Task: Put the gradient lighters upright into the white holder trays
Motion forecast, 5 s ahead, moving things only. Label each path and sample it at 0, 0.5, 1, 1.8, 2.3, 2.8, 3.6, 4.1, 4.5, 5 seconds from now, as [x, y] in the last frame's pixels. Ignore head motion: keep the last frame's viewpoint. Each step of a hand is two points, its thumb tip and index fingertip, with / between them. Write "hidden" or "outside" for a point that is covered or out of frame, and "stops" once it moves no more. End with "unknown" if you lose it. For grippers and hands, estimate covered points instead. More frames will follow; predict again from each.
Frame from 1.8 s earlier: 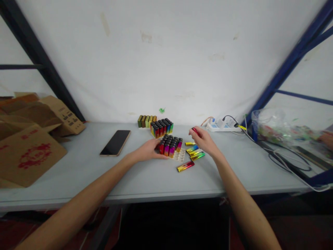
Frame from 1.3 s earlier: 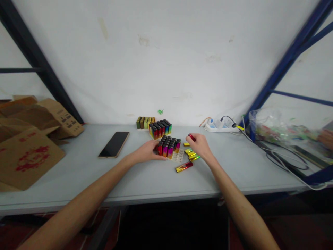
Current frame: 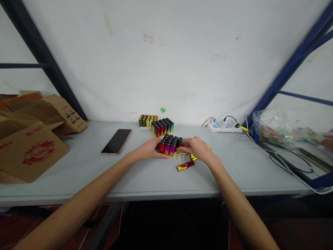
green-gold gradient lighter: [195, 158] [195, 158] [195, 158] [203, 138] [201, 131] [199, 133] [195, 135] [186, 140] [187, 142] [179, 148]
right hand: [176, 148]/[184, 152] [201, 147]/[200, 147] [200, 153]/[200, 152] [204, 136]/[203, 134] [198, 126]/[197, 128] [191, 131]/[198, 140] [186, 132]/[194, 141] [184, 139]/[190, 144] [187, 146]/[190, 144] [180, 153]/[181, 153]

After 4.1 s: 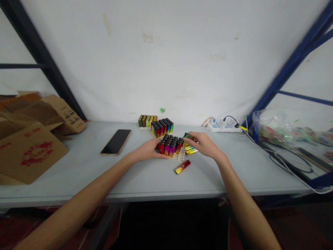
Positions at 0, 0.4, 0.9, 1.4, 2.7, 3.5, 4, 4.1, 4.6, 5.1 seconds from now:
green-gold gradient lighter: [186, 140] [187, 142] [179, 148] [177, 150] [178, 150] [178, 150] [178, 151] [178, 150] hidden hidden
silver-gold gradient lighter: [191, 151] [191, 151] [191, 151] [191, 151] [195, 136] [191, 138] [189, 137] [186, 140] [180, 149] [177, 152]
right hand: [184, 139]/[190, 144] [187, 146]/[189, 144] [180, 153]/[180, 153] [182, 149]/[187, 153] [195, 133]/[193, 137] [186, 137]/[195, 143] [183, 137]/[187, 142] [184, 137]/[184, 141] [181, 149]/[183, 149] [179, 153]/[183, 156]

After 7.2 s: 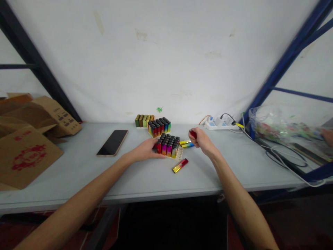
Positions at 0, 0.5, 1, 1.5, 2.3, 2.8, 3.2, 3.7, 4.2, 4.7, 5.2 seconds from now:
red-gold gradient lighter: [193, 134] [189, 136] [184, 143] [182, 143] stops
blue-gold gradient lighter: [188, 145] [188, 145] [188, 145] [188, 145] [188, 145] [188, 145] [189, 143] [194, 131] stops
right hand: [191, 130]/[195, 138] [185, 129]/[181, 136] [181, 138]/[183, 143] [182, 142]/[183, 143] [182, 146]/[182, 144] [192, 149]/[190, 146] [194, 144]/[192, 142] [197, 128]/[198, 123] [193, 127]/[191, 121] [189, 129]/[185, 131] [186, 131]/[194, 140]

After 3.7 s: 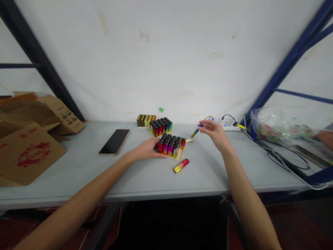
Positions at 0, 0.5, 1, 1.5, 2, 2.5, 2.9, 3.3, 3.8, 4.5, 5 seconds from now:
blue-gold gradient lighter: [197, 131] [197, 133] [195, 133] [195, 133] [192, 133] [186, 140] [183, 143] stops
silver-gold gradient lighter: [189, 140] [189, 140] [189, 140] [189, 140] [189, 140] hidden hidden hidden [189, 144] [193, 128] [197, 129]
right hand: [198, 128]/[199, 123] [195, 127]/[192, 121] [191, 129]/[187, 131] [187, 131]/[196, 140] [184, 133]/[189, 138] [185, 142]/[189, 146] [181, 146]/[188, 147] [185, 149]/[189, 148] [189, 146]/[186, 145] [193, 130]/[193, 129] [197, 124]/[195, 128]

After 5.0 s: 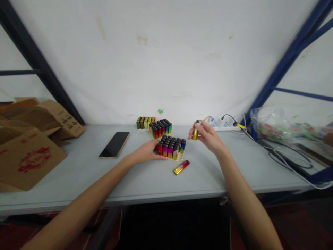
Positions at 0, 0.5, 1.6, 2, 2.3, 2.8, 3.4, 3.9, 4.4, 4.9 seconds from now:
silver-gold gradient lighter: [196, 131] [193, 132] [186, 145] [182, 149] [182, 150] [182, 150] [182, 151] [182, 150] stops
red-gold gradient lighter: [182, 167] [182, 167] [182, 167] [182, 167] [182, 167] [182, 167] [179, 170] [173, 174] [181, 154] [186, 147]
right hand: [196, 125]/[194, 129] [185, 130]/[195, 139] [184, 141]/[188, 144] [182, 147]/[187, 144] [184, 150]/[188, 147] [186, 157]/[191, 156] [188, 168]/[186, 162] [179, 179]/[180, 173] [184, 158]/[181, 158] [184, 140]/[182, 145]

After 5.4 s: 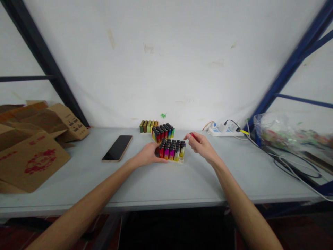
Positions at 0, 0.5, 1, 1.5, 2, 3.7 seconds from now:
red-gold gradient lighter: [194, 138] [195, 140] [189, 142] [185, 152] [182, 151] [183, 147]
left hand: [169, 161]/[163, 151] [169, 161]/[163, 151] [168, 161]/[164, 151] [168, 161]/[165, 150] [169, 160]/[164, 149] [152, 159]/[150, 159]
right hand: [187, 134]/[186, 142] [189, 140]/[194, 146] [185, 142]/[187, 146] [184, 153]/[187, 154] [181, 153]/[184, 154] [181, 158]/[187, 137]

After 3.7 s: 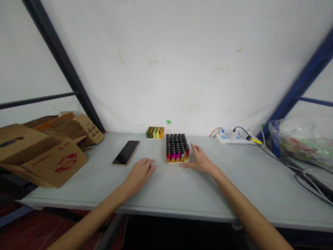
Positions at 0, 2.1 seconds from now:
left hand: [156, 166]/[155, 165] [126, 164]/[124, 147]
right hand: [185, 166]/[192, 144] [189, 163]/[193, 152]

